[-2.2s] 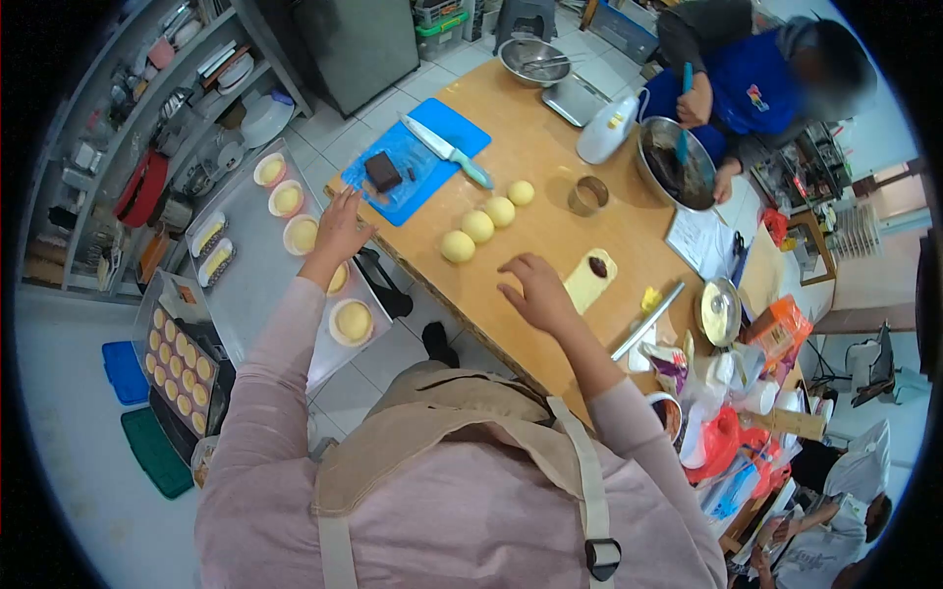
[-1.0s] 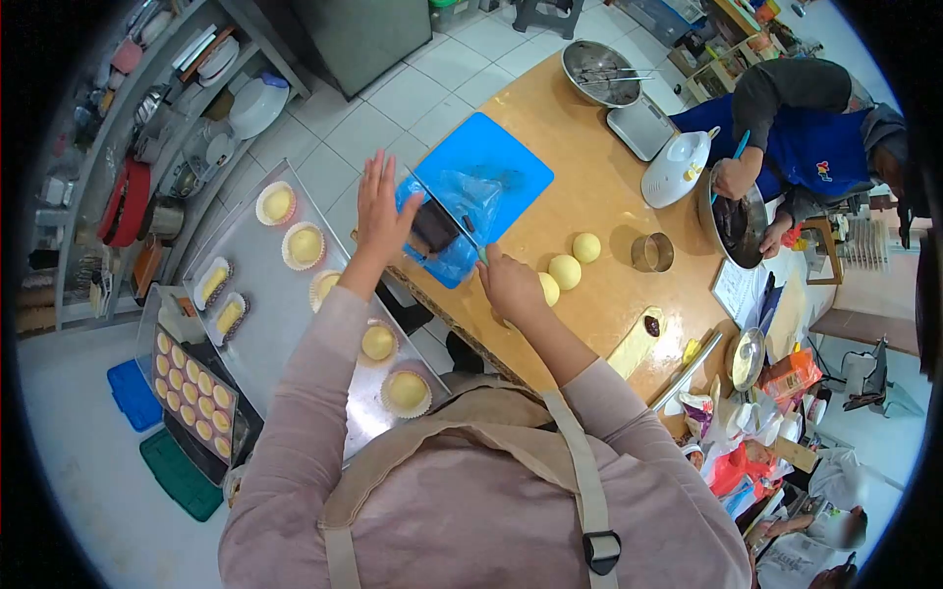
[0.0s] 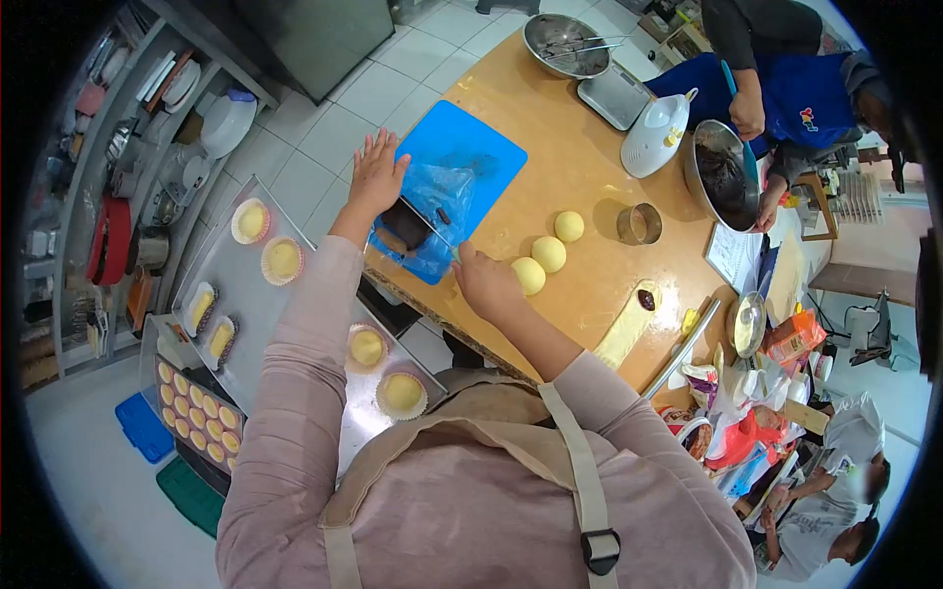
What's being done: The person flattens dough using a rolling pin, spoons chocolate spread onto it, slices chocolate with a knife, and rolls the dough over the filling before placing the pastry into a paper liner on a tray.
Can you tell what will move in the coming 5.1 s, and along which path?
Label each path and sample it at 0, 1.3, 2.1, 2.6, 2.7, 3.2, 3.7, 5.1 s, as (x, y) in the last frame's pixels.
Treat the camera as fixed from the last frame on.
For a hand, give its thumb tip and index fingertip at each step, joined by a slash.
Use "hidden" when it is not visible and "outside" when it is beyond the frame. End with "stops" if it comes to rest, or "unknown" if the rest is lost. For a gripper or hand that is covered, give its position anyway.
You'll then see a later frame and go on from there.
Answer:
knife with mint green handle: (438, 233) (436, 233) (435, 225) (442, 208) (447, 203) (452, 204) (452, 202) (448, 194)
left hand: (406, 155)/(390, 134) (409, 160)/(398, 140) (402, 150)/(383, 133) (431, 223)/(393, 166) (432, 217)/(398, 163) (446, 215)/(434, 174) (449, 220)/(440, 175) (442, 221)/(434, 189)
right hand: (454, 266)/(469, 260) (452, 265)/(467, 258) (450, 252)/(466, 245) (455, 231)/(467, 241) (461, 227)/(475, 233) (465, 227)/(485, 226) (463, 224)/(484, 227) (463, 227)/(476, 222)

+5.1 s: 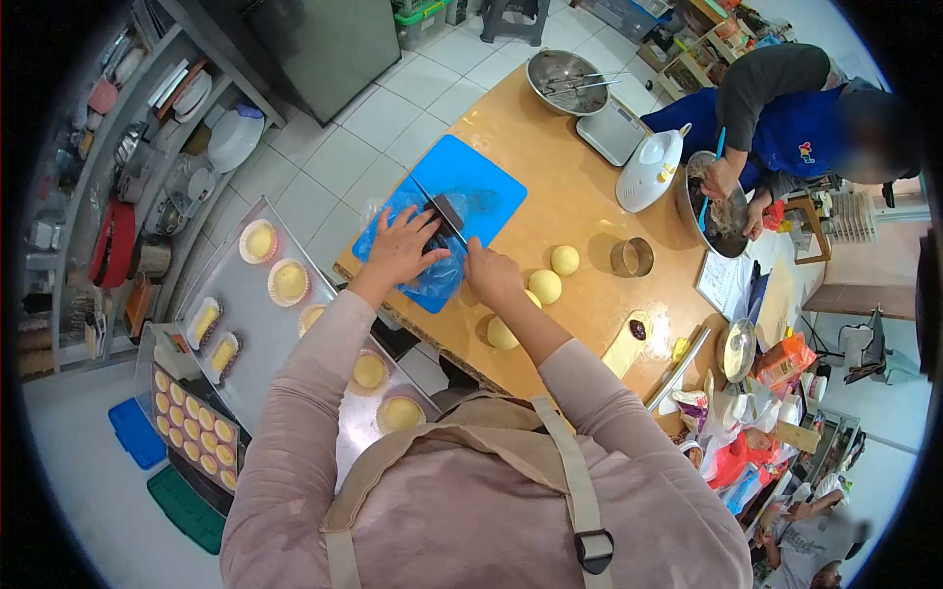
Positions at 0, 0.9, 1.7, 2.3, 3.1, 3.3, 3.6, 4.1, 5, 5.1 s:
knife with mint green handle: (452, 228) (447, 231) (462, 211) (457, 218) (461, 210) (483, 206) (464, 199) (468, 219) stops
thin chocolate stick: hidden hidden hidden (436, 197) (424, 194) (408, 192) (408, 212) (576, 314) (640, 328) (640, 329)
left hand: (446, 253)/(438, 222) (445, 259)/(434, 225) (444, 209)/(419, 194) (443, 203)/(441, 201) (429, 199)/(428, 196) (413, 195)/(409, 185) (413, 229)/(407, 205) (562, 319)/(571, 289) (631, 326)/(638, 316) (629, 326)/(637, 316)
right hand: (465, 259)/(478, 255) (465, 271)/(471, 257) (471, 245)/(480, 241) (467, 249)/(474, 247) (474, 238)/(483, 230) (480, 235)/(492, 222) (467, 247)/(477, 225) (593, 316)/(590, 313) (645, 342)/(652, 334) (646, 343)/(652, 335)

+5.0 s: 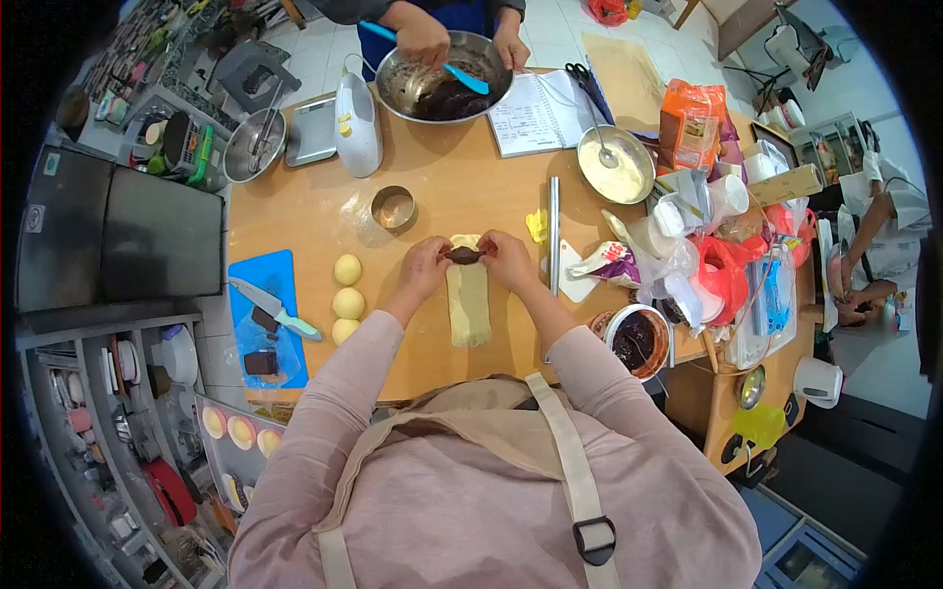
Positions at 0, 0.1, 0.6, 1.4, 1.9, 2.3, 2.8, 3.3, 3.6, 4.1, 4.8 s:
left hand: (450, 261)/(447, 247) (449, 262)/(447, 248) (451, 240)/(456, 232) (448, 243)/(451, 235) (442, 260)/(449, 243) (443, 257)/(447, 248) (448, 293)/(452, 273) (459, 318)/(451, 279) (466, 312)/(457, 271) (468, 323)/(459, 282) (471, 325)/(459, 286)
right hand: (482, 259)/(482, 246) (482, 259)/(482, 247) (480, 238)/(481, 236) (477, 239)/(472, 235) (484, 258)/(476, 242) (484, 258)/(478, 247) (483, 291)/(479, 273) (489, 295)/(484, 276) (484, 288)/(476, 270) (485, 299)/(475, 282) (481, 302)/(475, 285)

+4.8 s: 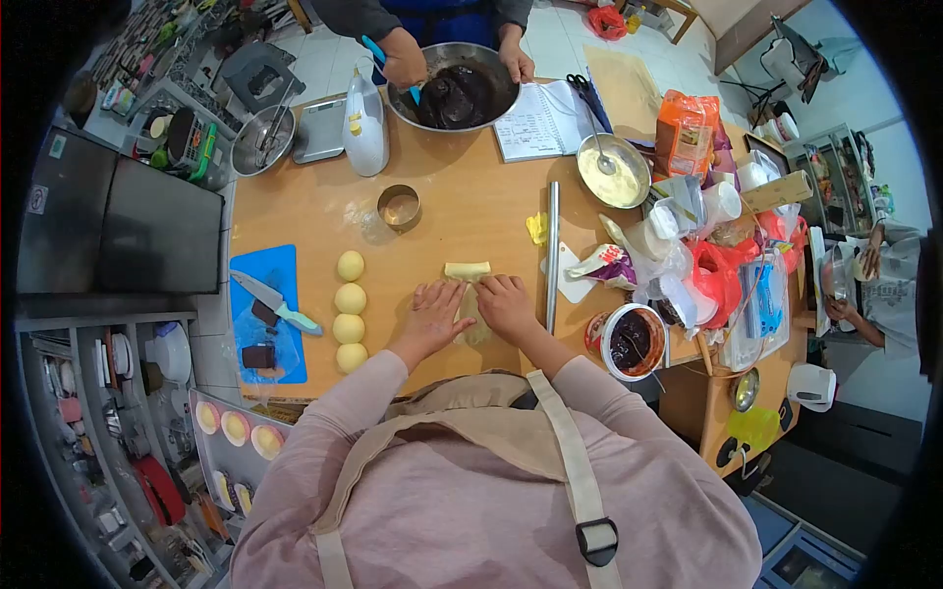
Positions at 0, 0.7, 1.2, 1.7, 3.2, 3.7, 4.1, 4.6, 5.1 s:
left hand: (471, 322)/(461, 284) (451, 284)/(445, 258) (447, 278)/(443, 266) (456, 304)/(446, 283) (459, 282)/(462, 257) (458, 295)/(461, 268) (448, 290)/(449, 271) (442, 286)/(439, 271) (459, 305)/(440, 285)
right hand: (482, 300)/(477, 283) (492, 276)/(486, 254) (491, 275)/(490, 263) (490, 293)/(491, 277) (471, 289)/(473, 255) (479, 290)/(482, 256) (495, 289)/(494, 262) (492, 286)/(501, 263) (488, 306)/(493, 283)

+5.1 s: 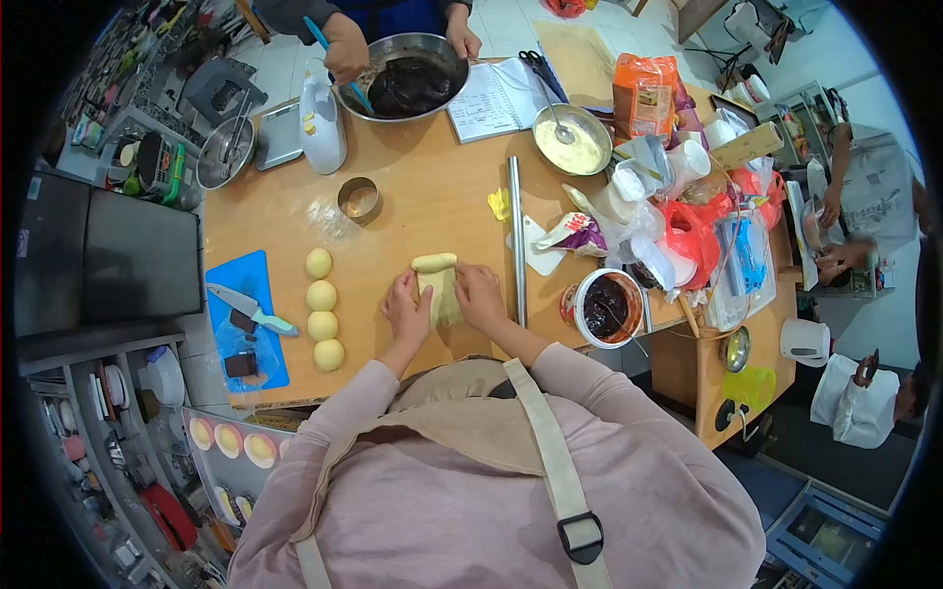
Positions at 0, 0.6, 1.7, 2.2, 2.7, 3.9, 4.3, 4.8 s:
white plastic dough scraper: (539, 247) (539, 247) (538, 253) (536, 254) (528, 277) (497, 295) (453, 302) (444, 295)
left hand: (427, 290)/(407, 272) (440, 302)/(415, 272) (417, 326)/(401, 296) (417, 328)/(402, 298) (438, 333)/(428, 300) (421, 321)/(419, 293) stops
right hand: (456, 287)/(459, 264) (450, 290)/(454, 267) (535, 285)/(545, 270) (523, 280)/(555, 257) (519, 290)/(534, 283) (500, 306)/(502, 286) (457, 303)/(462, 259) (446, 298)/(451, 258)

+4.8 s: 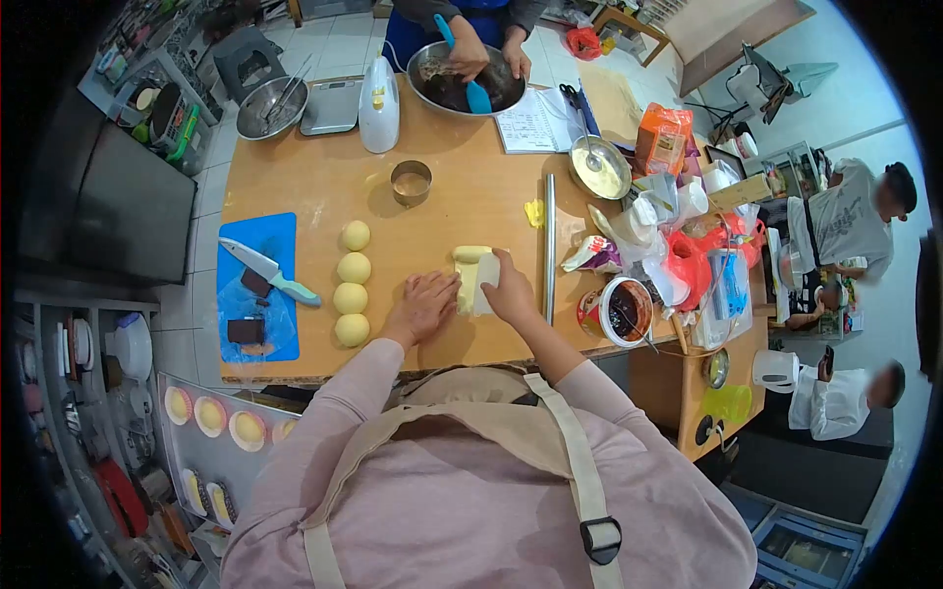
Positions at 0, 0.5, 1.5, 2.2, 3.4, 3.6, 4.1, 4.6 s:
white plastic dough scraper: (485, 283) (485, 284) (462, 286) (457, 271) (464, 284) (464, 282) (460, 280) (484, 278)
right hand: (488, 284)/(498, 248) (487, 288)/(504, 246) (463, 292)/(473, 248) (461, 290)/(463, 254) (469, 291)/(471, 258) (469, 289)/(469, 257) (464, 293)/(466, 264) (485, 283)/(489, 250)

